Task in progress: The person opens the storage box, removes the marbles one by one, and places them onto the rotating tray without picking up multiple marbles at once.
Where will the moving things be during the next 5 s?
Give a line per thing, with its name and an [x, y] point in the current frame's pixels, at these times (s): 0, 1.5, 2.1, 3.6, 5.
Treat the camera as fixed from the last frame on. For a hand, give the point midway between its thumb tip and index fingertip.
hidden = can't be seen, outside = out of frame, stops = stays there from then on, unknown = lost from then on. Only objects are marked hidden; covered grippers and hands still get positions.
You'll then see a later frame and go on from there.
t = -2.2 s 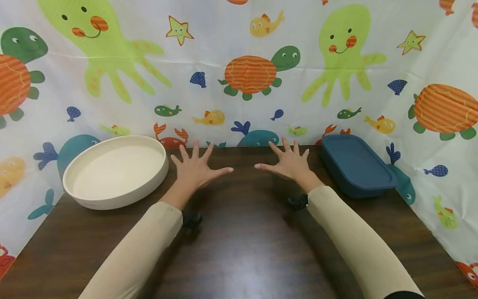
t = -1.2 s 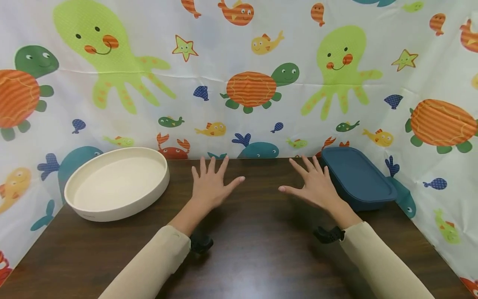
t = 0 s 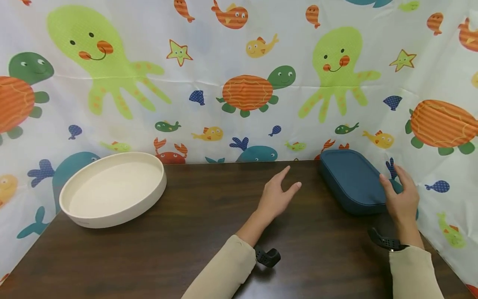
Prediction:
blue storage box: [353, 188] [326, 185] [312, 185] [261, 191] [262, 193]
blue box lid: [356, 177] [329, 174] [313, 175] [261, 181] [262, 184]
left hand: [279, 173] [297, 180] [276, 178] [224, 187] [225, 188]
right hand: [370, 170] [341, 180] [322, 182] [273, 187] [246, 208]

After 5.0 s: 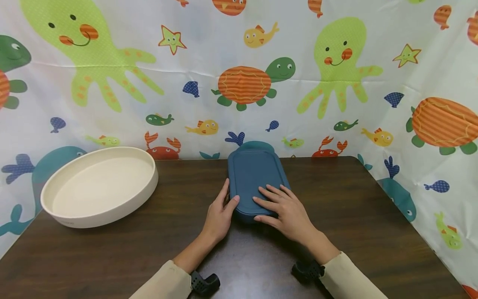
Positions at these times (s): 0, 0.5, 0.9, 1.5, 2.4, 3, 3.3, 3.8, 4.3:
blue box lid: [258, 181] [257, 181] [257, 180] [257, 180] [257, 175] [270, 160] [281, 157] [296, 163] [298, 169]
right hand: [240, 206] [239, 208] [238, 209] [238, 208] [242, 202] [267, 186] [283, 180] [293, 181] [300, 175]

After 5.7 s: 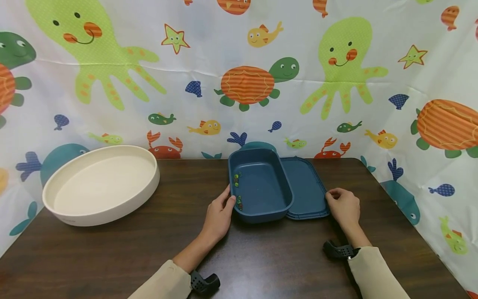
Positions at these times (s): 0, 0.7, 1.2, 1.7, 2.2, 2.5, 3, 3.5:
left hand: [219, 187] [219, 187] [218, 187] [192, 170] [113, 155] [71, 165] [43, 188] [42, 194]
right hand: [312, 192] [284, 177] [271, 176] stops

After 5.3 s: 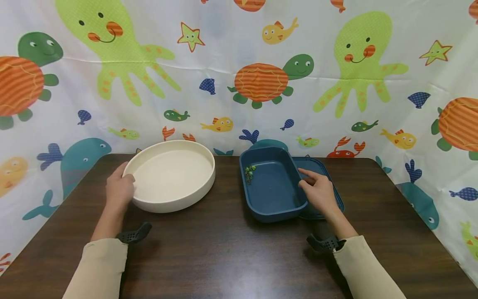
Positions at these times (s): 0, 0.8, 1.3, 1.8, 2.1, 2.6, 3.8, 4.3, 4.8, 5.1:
blue storage box: [272, 184] [266, 185] stops
brownish glass marble: hidden hidden hidden hidden hidden hidden [243, 178] [242, 180] [242, 175] [239, 166]
right hand: [284, 174] [278, 177] [275, 179] [274, 178] [279, 173] [264, 167] [228, 177] [227, 179] [229, 174] [224, 166]

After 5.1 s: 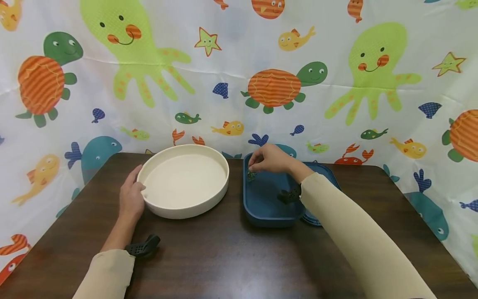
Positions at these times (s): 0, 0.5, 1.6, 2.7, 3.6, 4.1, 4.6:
brownish glass marble: [250, 169] [222, 162] [201, 179] [149, 195] stops
green glass marble: hidden hidden hidden [259, 169] [259, 170] [259, 170] [242, 149]
right hand: [235, 169] [207, 163] [188, 177] [236, 157] [246, 170] [245, 168] [228, 150]

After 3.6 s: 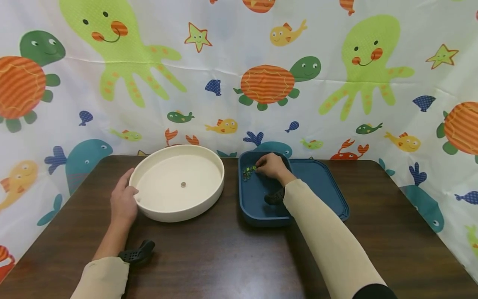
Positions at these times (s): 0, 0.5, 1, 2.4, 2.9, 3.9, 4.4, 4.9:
green glass marble: [255, 168] [254, 168] [237, 148] [185, 179] stops
right hand: [241, 168] [241, 166] [222, 149] [173, 178] [181, 162] [238, 165] stops

